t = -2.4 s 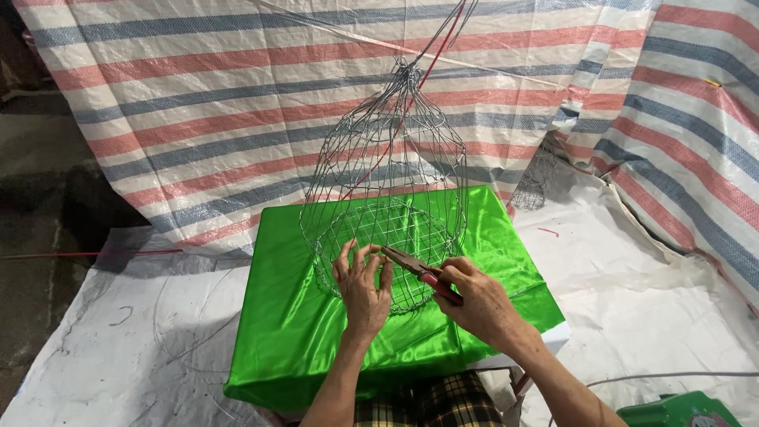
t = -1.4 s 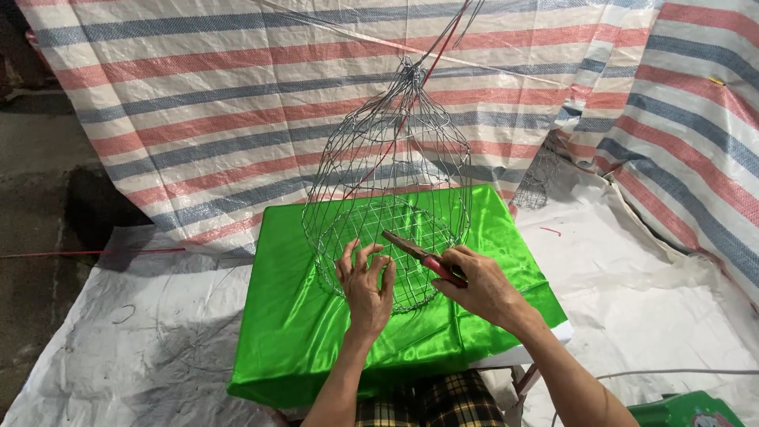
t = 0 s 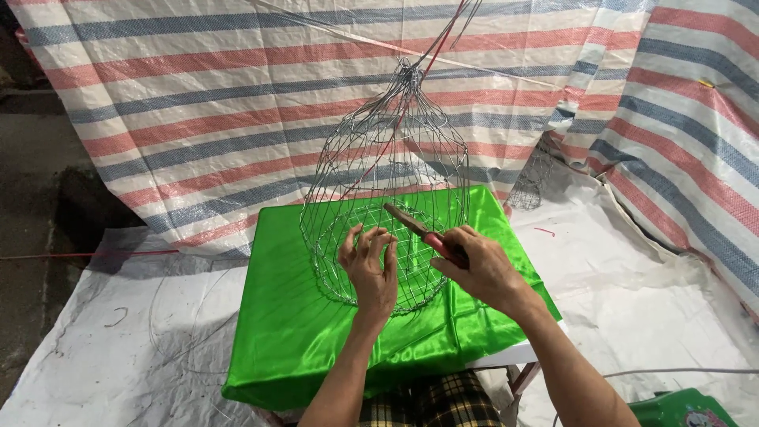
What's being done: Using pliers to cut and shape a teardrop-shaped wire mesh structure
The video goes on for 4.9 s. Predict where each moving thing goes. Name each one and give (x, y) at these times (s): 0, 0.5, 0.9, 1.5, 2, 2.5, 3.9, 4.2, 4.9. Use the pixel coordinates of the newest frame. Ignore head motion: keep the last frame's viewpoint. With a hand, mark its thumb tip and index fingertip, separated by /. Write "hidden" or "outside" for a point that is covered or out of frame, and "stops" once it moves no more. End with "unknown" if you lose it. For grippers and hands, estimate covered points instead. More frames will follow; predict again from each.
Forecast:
red-handled pliers: (428, 236) (425, 248) (429, 252) (447, 250) (446, 255) (458, 247) (424, 247) (416, 246) (412, 244)
left hand: (392, 241)/(393, 242) (390, 248)/(390, 243) (388, 247)/(389, 244) (349, 238)/(346, 232) (355, 208)/(354, 216) (343, 193)/(349, 204) (362, 244)/(369, 245) stops
right hand: (437, 268)/(443, 252) (434, 275)/(445, 265) (437, 280)/(450, 273) (454, 276)/(461, 284) (450, 280)/(453, 283) (461, 274)/(468, 284) (431, 277)/(442, 271) (424, 274)/(435, 269) (415, 271)/(427, 264)

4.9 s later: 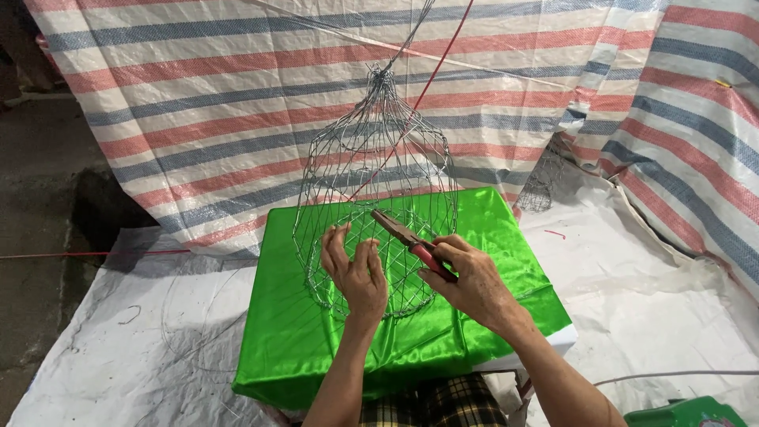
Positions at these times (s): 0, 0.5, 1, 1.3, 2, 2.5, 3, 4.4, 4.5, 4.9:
red-handled pliers: (416, 246) (417, 257) (418, 260) (416, 271) (415, 281) (410, 286) (413, 295) (409, 299) (409, 298) (427, 293)
left hand: (367, 245)/(376, 246) (370, 248)/(376, 249) (371, 253)/(376, 255) (369, 262)/(374, 262) (364, 276)/(372, 274) (368, 276)/(372, 280) (370, 280)/(374, 286) (372, 286)/(376, 292) (373, 286)/(376, 291) (371, 280)/(371, 277)
right hand: (419, 272)/(432, 266) (422, 284)/(432, 274) (424, 290)/(432, 280) (422, 298)/(429, 288) (419, 309)/(428, 298) (418, 316)/(427, 308) (418, 322)/(428, 312) (413, 325)/(422, 310) (414, 325)/(421, 310) (431, 323)/(439, 305)

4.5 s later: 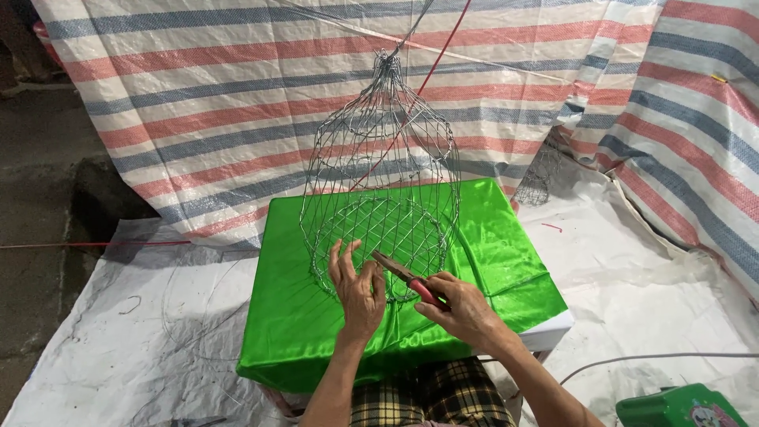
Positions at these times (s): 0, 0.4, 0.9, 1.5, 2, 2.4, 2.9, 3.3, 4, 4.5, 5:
red-handled pliers: (413, 281) (430, 275) (415, 236) (409, 232) (414, 229) (412, 235) (413, 237) (412, 241) (411, 244) (407, 250) (408, 260)
left hand: (378, 268)/(380, 275) (375, 264)/(375, 261) (365, 236)/(365, 235) (363, 235)/(366, 238) (365, 236)/(366, 239) (365, 236)/(367, 239) (366, 237)/(368, 240) (366, 237)/(368, 240) (366, 236)/(368, 239) (366, 237)/(368, 239) (365, 242)/(366, 245)
right hand: (417, 307)/(424, 293) (434, 303)/(442, 287) (419, 266)/(431, 254) (412, 261)/(425, 251) (418, 258)/(426, 252) (415, 266)/(425, 256) (414, 269)/(425, 259) (412, 272)/(425, 261) (413, 277)/(425, 271) (411, 280)/(424, 274) (410, 290)/(424, 282)

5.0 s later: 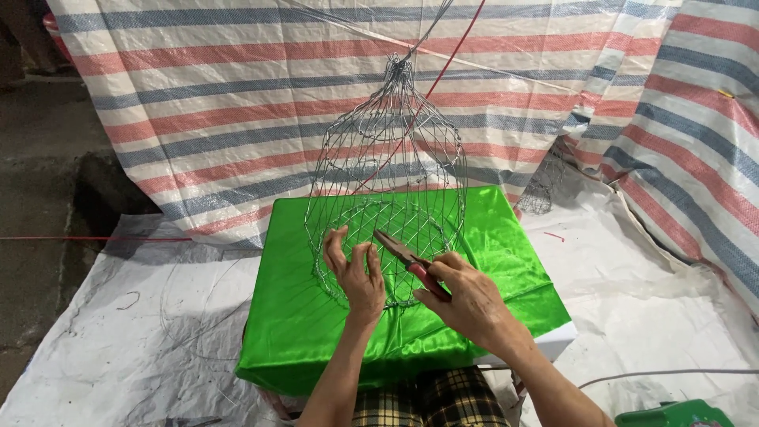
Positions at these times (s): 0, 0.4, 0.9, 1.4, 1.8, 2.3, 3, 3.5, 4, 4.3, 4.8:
red-handled pliers: (414, 264) (412, 273) (409, 280) (406, 278) (408, 276) (403, 287) (400, 285) (405, 282) (402, 286) (405, 286) (414, 298)
left hand: (370, 245)/(371, 248) (370, 256)/(372, 255) (368, 257)/(371, 256) (366, 257)/(372, 260) (366, 257)/(371, 261) (365, 263)/(369, 262) stops
right hand: (415, 295)/(429, 287) (412, 300)/(424, 288) (410, 308)/(422, 291) (407, 305)/(420, 295) (407, 301)/(427, 306) (406, 315)/(420, 302) (401, 313)/(415, 302) (406, 307)/(422, 311) (401, 315)/(415, 302) (405, 310)/(426, 314) (414, 328)/(430, 315)

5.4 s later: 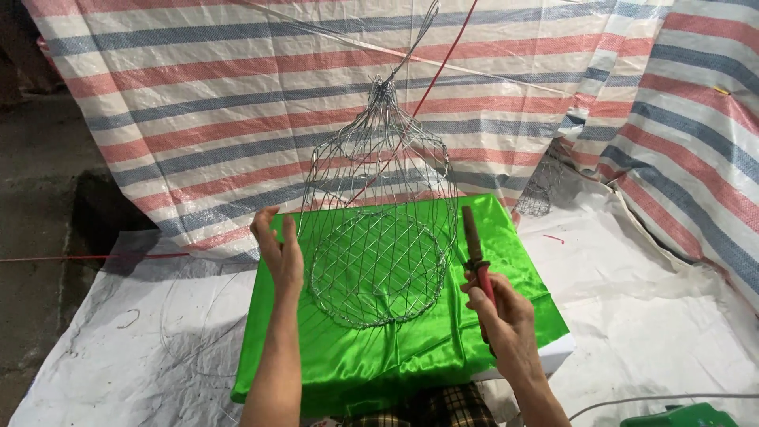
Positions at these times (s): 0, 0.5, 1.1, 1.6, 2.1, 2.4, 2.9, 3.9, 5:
red-handled pliers: (478, 263) (465, 200) (436, 185) (499, 155) (458, 240) (447, 267) (429, 265) (420, 262) (421, 285)
teardrop-shaped wire mesh cage: (378, 210) (376, 207) (375, 192) (373, 183) (382, 205) stops
left hand: (288, 219)/(282, 209) (295, 189)/(313, 205) (284, 180)/(302, 203) (305, 209)/(319, 222) (332, 236)/(340, 244) (340, 239)/(347, 241) (375, 263)/(366, 259) (379, 272)/(378, 274) (378, 273)/(378, 277)
right hand: (473, 294)/(465, 280) (460, 220)/(451, 212) (422, 207)/(420, 212) (476, 173)/(478, 178) (453, 270)/(442, 254) (450, 298)/(437, 289) (427, 295)/(432, 281) (418, 292)/(431, 284) (423, 311)/(437, 297)

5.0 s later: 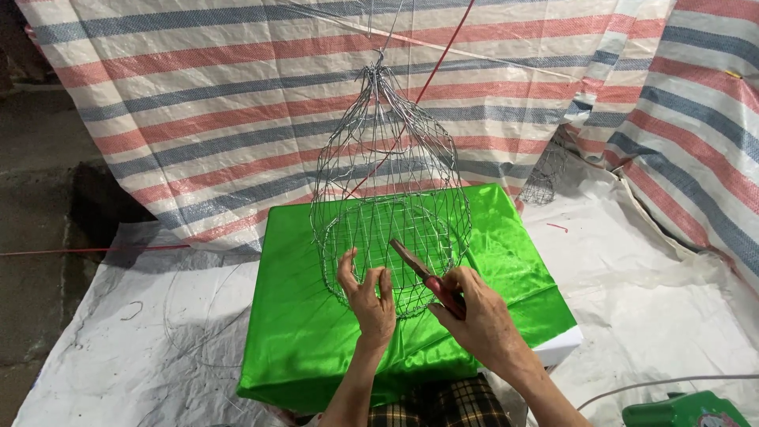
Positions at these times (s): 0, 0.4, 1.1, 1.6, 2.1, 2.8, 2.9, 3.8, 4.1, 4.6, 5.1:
red-handled pliers: (431, 281) (442, 294) (397, 336) (393, 349) (383, 356) (392, 320) (395, 319) (400, 297) stops
left hand: (386, 268)/(386, 272) (387, 288)/(382, 278) (383, 344)/(395, 336) (399, 358)/(419, 342) (386, 363)/(407, 353) (392, 325)/(413, 325) (395, 320)/(418, 322) (374, 310)/(377, 331) (363, 284)/(356, 270) (369, 279)/(366, 273) (361, 279)/(369, 274)
right hand: (434, 308)/(448, 293) (448, 317)/(445, 313) (414, 351)/(402, 345) (410, 366)/(393, 358) (407, 382)/(389, 368) (414, 370)/(404, 378) (415, 366)/(411, 370) (425, 317)/(414, 325) (428, 314)/(420, 320) (426, 310)/(407, 307) (426, 305)/(411, 306)

